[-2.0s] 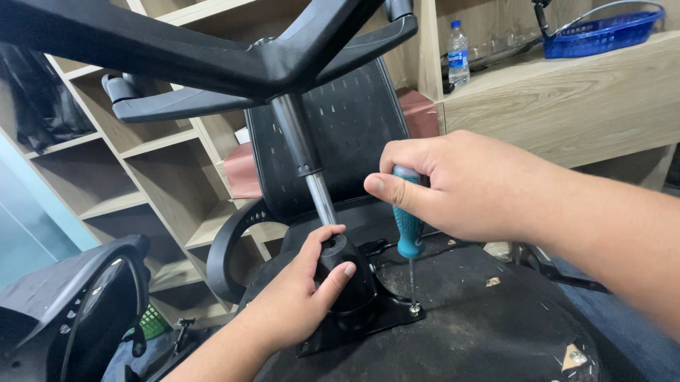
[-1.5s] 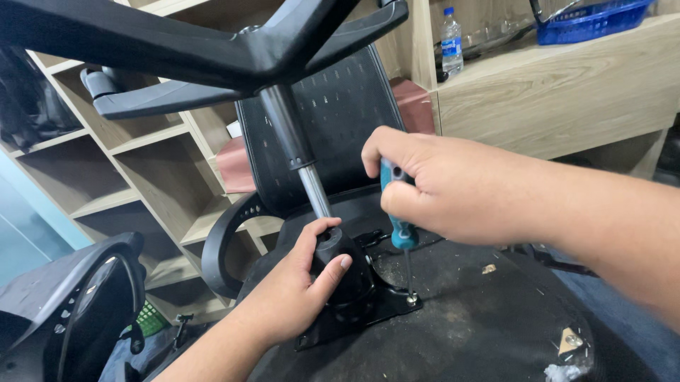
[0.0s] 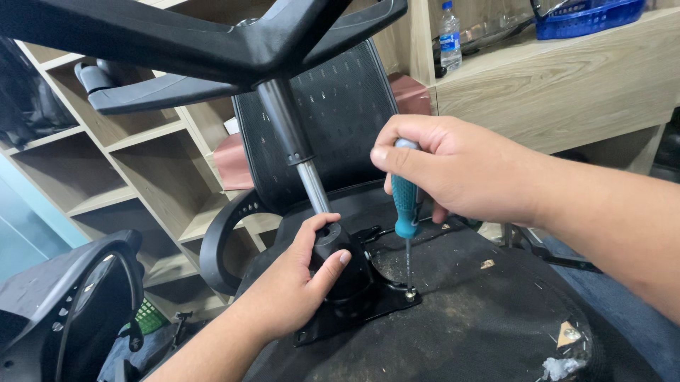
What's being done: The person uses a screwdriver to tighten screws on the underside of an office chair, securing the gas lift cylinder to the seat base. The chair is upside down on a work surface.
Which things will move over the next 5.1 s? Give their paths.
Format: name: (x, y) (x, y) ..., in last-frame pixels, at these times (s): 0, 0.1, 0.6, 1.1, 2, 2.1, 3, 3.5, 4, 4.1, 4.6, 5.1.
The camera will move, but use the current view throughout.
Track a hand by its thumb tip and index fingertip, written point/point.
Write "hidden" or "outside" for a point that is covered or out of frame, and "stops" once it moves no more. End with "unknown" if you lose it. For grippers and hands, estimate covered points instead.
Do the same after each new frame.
right hand: (375, 159)/(381, 175) (372, 164)/(387, 165) (392, 183)/(384, 150) (382, 178)/(389, 154) (363, 182)/(385, 161) (385, 183)/(393, 165) (385, 178)/(403, 172) (374, 173)/(383, 162) (391, 185)/(384, 161) (397, 181)/(383, 158) (379, 165)/(392, 144) (406, 171)/(394, 145)

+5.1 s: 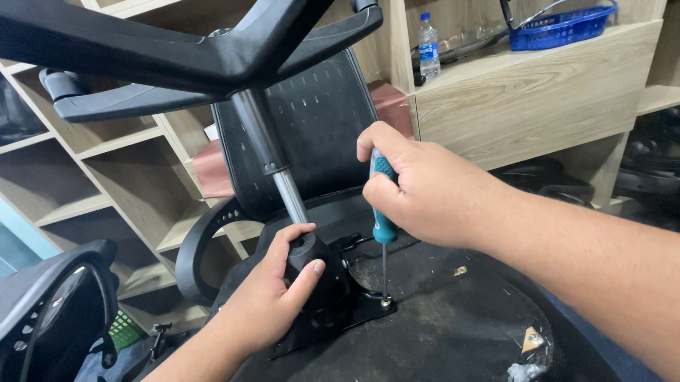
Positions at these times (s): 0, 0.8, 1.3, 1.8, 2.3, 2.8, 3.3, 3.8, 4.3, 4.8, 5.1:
teal-handled screwdriver: (384, 222) (373, 233) (377, 231) (379, 231) (370, 229) (379, 231) stops
right hand: (374, 183)/(364, 158) (358, 200)/(331, 181) (335, 197)/(354, 182) (357, 200)/(357, 174) (334, 189)/(352, 179) (354, 188)/(352, 172) (354, 194)/(373, 184) (352, 195)/(360, 174) (347, 192)/(350, 167) (361, 195)/(352, 176) (350, 202)/(369, 178)

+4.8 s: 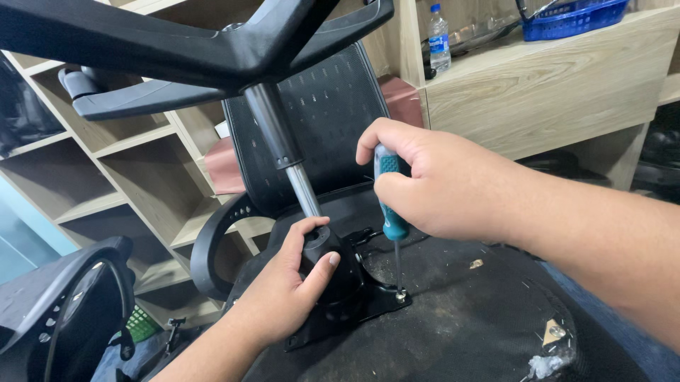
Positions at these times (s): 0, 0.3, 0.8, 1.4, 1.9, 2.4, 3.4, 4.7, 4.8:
right hand: (378, 187)/(367, 168) (366, 194)/(385, 170) (361, 191)/(369, 157) (359, 182)/(372, 159) (373, 183)/(371, 165) (381, 180)/(366, 156) (365, 187)/(385, 157) (378, 177)/(383, 165) (386, 176)/(375, 153)

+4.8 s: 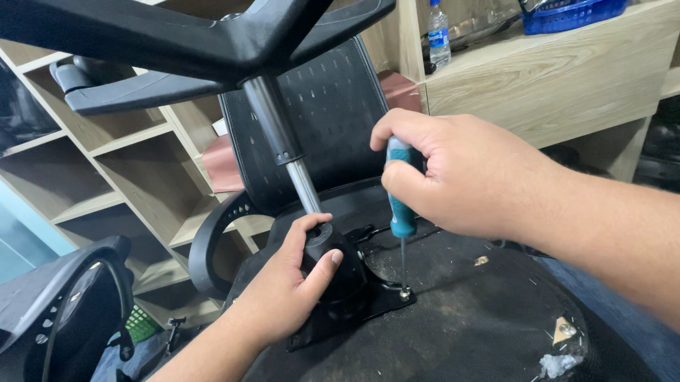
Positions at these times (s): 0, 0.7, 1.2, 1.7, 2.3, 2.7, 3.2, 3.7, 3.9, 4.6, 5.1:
right hand: (390, 171)/(378, 149) (380, 178)/(381, 159) (360, 179)/(376, 161) (390, 175)/(382, 164) (381, 183)/(374, 155) (368, 179)/(377, 158) (386, 178)/(375, 150) (369, 176)/(389, 160) (381, 177)/(381, 156) (380, 168)/(391, 162) (386, 169)/(374, 161)

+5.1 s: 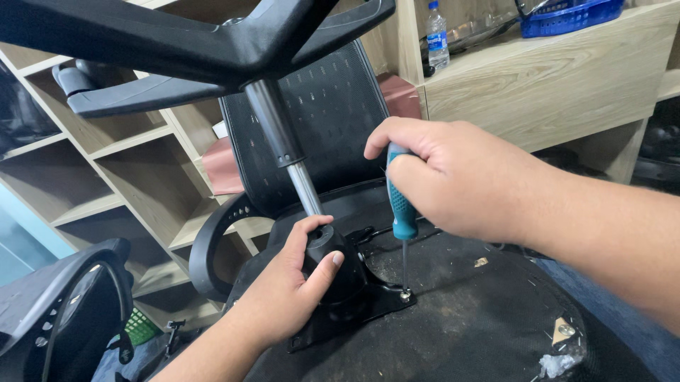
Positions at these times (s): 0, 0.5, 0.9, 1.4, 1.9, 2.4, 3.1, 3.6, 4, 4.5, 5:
right hand: (385, 171)/(373, 163) (384, 182)/(370, 146) (360, 183)/(376, 160) (393, 171)/(372, 160) (370, 184)/(381, 167) (373, 175)/(378, 167) (385, 173)/(383, 164) (397, 178)/(381, 161) (381, 177)/(387, 166) (371, 181)/(395, 178) (384, 174)/(377, 164)

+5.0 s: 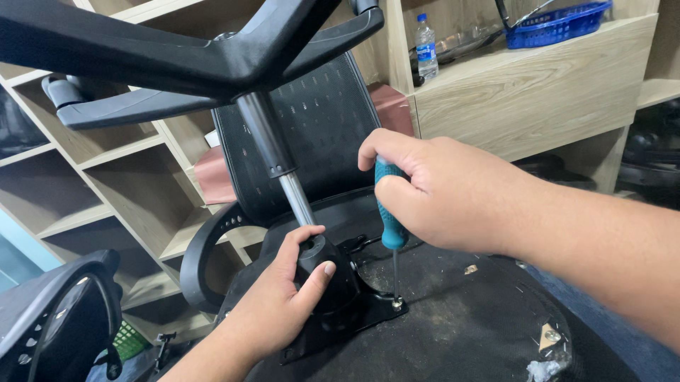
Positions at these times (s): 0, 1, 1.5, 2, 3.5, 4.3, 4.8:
right hand: (376, 185)/(370, 175) (354, 191)/(381, 178) (382, 190)/(375, 177) (379, 189)/(367, 177) (377, 192)/(372, 176) (389, 187)/(371, 171) (366, 194)/(385, 185)

